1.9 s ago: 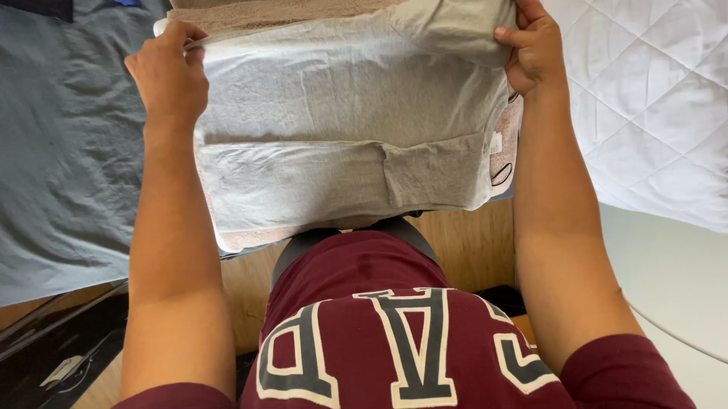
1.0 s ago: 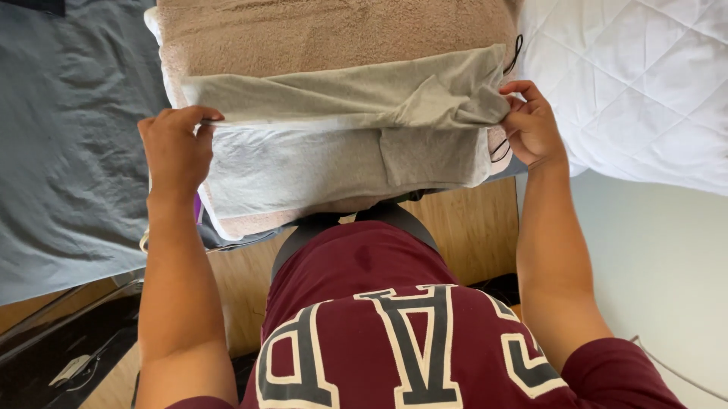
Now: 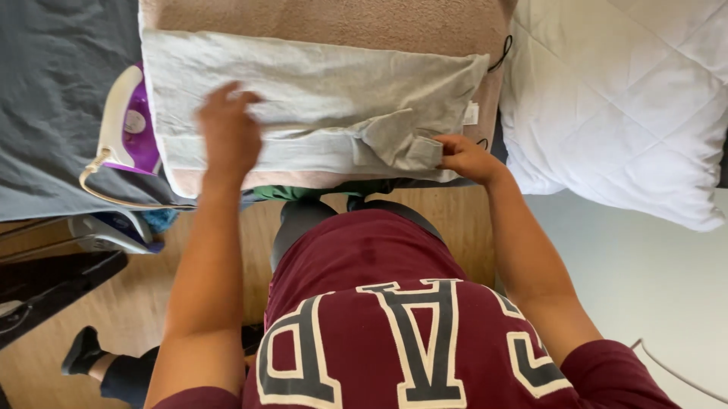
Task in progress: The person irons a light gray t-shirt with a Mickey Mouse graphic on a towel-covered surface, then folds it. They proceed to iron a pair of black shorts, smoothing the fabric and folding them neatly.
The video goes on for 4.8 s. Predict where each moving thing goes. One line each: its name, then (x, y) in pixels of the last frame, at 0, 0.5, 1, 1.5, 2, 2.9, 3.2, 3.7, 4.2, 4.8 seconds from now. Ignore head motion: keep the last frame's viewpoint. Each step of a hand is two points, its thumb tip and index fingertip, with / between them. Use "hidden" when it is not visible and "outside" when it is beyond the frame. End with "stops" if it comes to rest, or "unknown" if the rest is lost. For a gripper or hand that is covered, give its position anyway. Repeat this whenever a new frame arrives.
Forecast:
light gray Mickey Mouse t-shirt: (313, 105) (304, 113) (301, 117) (296, 118) (298, 120) (340, 124) (357, 119) stops
purple and white iron: (130, 123) (130, 123) (130, 123) (130, 123) (130, 123) (130, 123) (130, 123) (143, 119) (237, 111) (209, 131)
left hand: (249, 120)/(260, 103) (366, 136)/(363, 121) (354, 113)/(362, 96) (351, 139)/(349, 87) (340, 95)/(344, 77) (201, 152)/(216, 153) (198, 161)/(191, 143) (134, 118)/(97, 76) (260, 117)/(258, 89) (233, 130)/(227, 103)
right hand: (434, 170)/(421, 151) (423, 165)/(413, 142) (440, 109)/(447, 74) (416, 142)/(438, 77) (467, 80)/(475, 84) (416, 143)/(407, 141) (400, 157)/(387, 136) (340, 184)/(304, 157) (336, 179)/(308, 148) (331, 180)/(306, 153)

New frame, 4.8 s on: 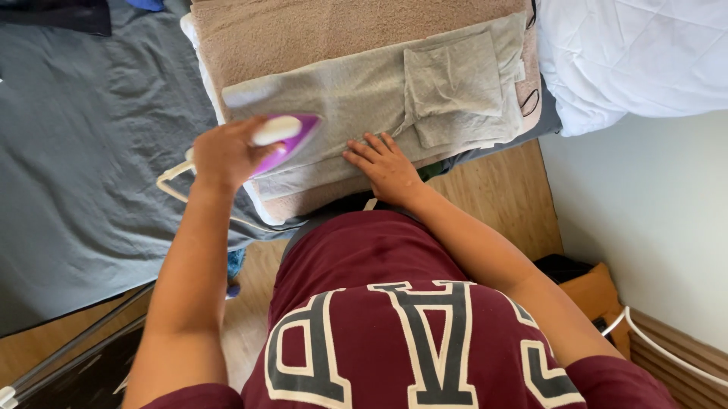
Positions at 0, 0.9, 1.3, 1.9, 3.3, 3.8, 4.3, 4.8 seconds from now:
purple and white iron: (259, 148) (330, 109) (343, 97) (346, 97) (428, 101) (442, 98) (443, 87) (332, 127)
left hand: (279, 145)/(270, 123) (349, 112)/(350, 81) (368, 97)/(364, 65) (361, 88)/(351, 56) (437, 98)/(434, 71) (457, 96)/(461, 69) (465, 88)/(468, 57) (337, 111)/(313, 96)
right hand: (377, 172)/(347, 152) (392, 168)/(372, 137) (435, 136)/(420, 113) (509, 95)/(524, 98) (514, 96)/(509, 72) (524, 109)/(524, 38) (517, 115)/(517, 39) (452, 117)/(465, 71)

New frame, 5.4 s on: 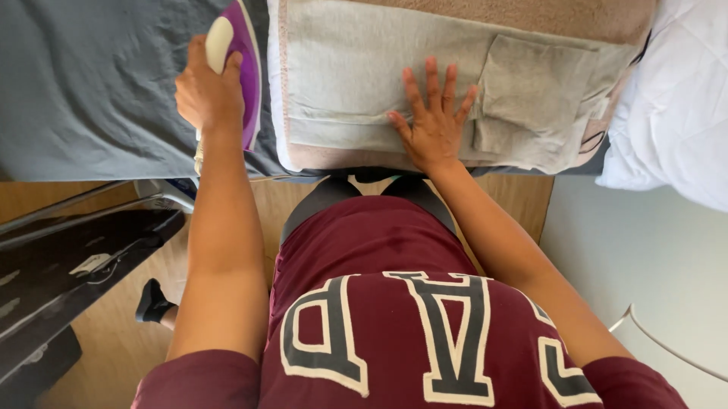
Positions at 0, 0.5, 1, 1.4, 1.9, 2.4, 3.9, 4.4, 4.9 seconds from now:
light gray Mickey Mouse t-shirt: (449, 85) (449, 85) (455, 83) (500, 92) (499, 92) (485, 88) (458, 78) (468, 73) (468, 73)
purple and white iron: (230, 77) (232, 79) (232, 79) (232, 79) (232, 79) (232, 79) (232, 79) (246, 88) (283, 42)
left hand: (235, 59)/(205, 41) (304, 78)/(288, 70) (315, 87)/(295, 71) (460, 143)/(464, 84) (394, 82)/(387, 44) (412, 22)/outside outside (253, 87)/(223, 59) (279, 44)/outside
right hand: (385, 114)/(407, 71) (382, 119)/(398, 75) (387, 108)/(399, 71) (484, 75)/(452, 80) (466, 112)/(495, 59) (461, 120)/(488, 68) (344, 120)/(333, 85) (374, 113)/(385, 68) (432, 85)/(452, 46)

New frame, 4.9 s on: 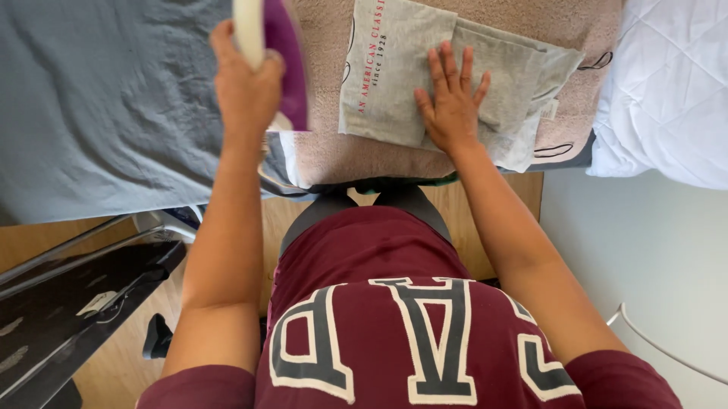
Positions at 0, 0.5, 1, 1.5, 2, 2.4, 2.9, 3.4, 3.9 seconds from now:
purple and white iron: (271, 59) (385, 81) (368, 99) (400, 87) (410, 73) (413, 87) (366, 78) (310, 117) (292, 114)
left hand: (267, 61)/(230, 20) (396, 79)/(401, 34) (364, 96)/(351, 55) (414, 74)/(392, 43) (417, 54)/(396, 25) (426, 66)/(403, 41) (378, 61)/(351, 36) (310, 96)/(279, 80) (280, 97)/(269, 101)
right hand: (417, 90)/(432, 52) (414, 107)/(429, 58) (435, 103)/(445, 52) (449, 109)/(451, 66) (451, 123)/(443, 85) (450, 126)/(442, 87) (446, 125)/(436, 89) (416, 90)/(415, 78) (317, 64)/(336, 51)

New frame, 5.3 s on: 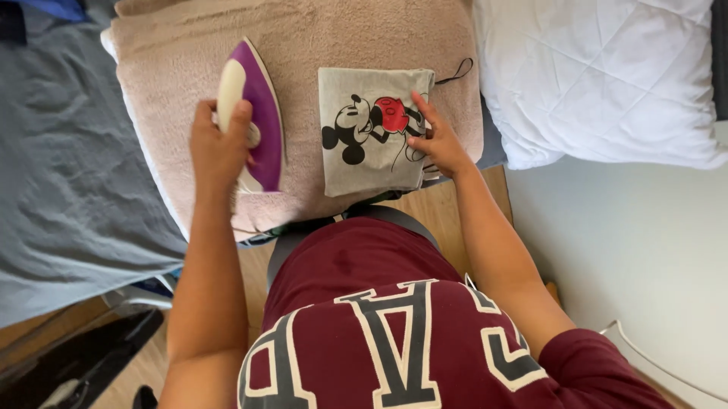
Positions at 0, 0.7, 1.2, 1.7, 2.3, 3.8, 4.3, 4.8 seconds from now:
light gray Mickey Mouse t-shirt: (373, 131) (391, 114) (372, 114) (330, 41) (345, 78) (352, 90) stops
purple and white iron: (250, 119) (241, 120) (241, 120) (241, 120) (241, 120) (242, 97) (316, 142) (303, 120)
left hand: (246, 104)/(232, 108) (343, 149)/(321, 139) (338, 150)/(332, 130) (332, 103)/(336, 91) (286, 80)/(290, 69) (242, 100)/(210, 68) (331, 140)/(339, 112) (311, 117)/(304, 83)
right hand: (408, 141)/(417, 92) (426, 100)/(427, 65) (365, 72)/(350, 59) (412, 42)/(421, 37) (403, 17)/outside (407, 112)/(419, 114) (411, 107)/(420, 108) (402, 104)/(411, 105)

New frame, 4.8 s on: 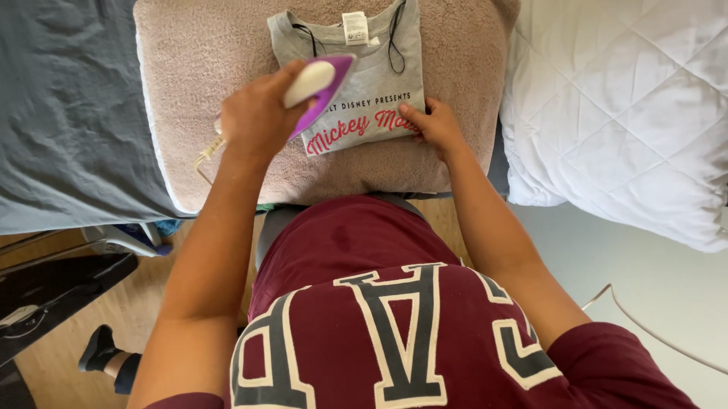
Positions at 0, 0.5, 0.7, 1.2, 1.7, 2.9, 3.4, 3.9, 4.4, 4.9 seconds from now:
light gray Mickey Mouse t-shirt: (353, 80) (353, 80) (353, 80) (344, 81) (325, 86) (354, 75) (366, 77) stops
purple and white iron: (296, 100) (324, 141) (295, 105) (222, 93) (221, 103) (221, 103) (221, 103) (221, 103) (242, 92) (329, 109)
left hand: (306, 100)/(304, 63) (338, 144)/(349, 115) (306, 87)/(287, 67) (231, 80)/(200, 52) (389, 53)/(340, 25) (306, 81)/(288, 60) (306, 33)/(297, 6) (287, 39)/(297, 20) (253, 79)/(219, 37) (348, 86)/(356, 72)
right hand: (401, 107)/(410, 109) (399, 105)/(410, 106) (405, 100)/(411, 102) (403, 106)/(403, 86) (364, 136)/(362, 86) (421, 64)/(448, 40) (419, 33)/(430, 30) (422, 36)/(437, 26) (338, 105)/(336, 72) (412, 75)/(430, 75)

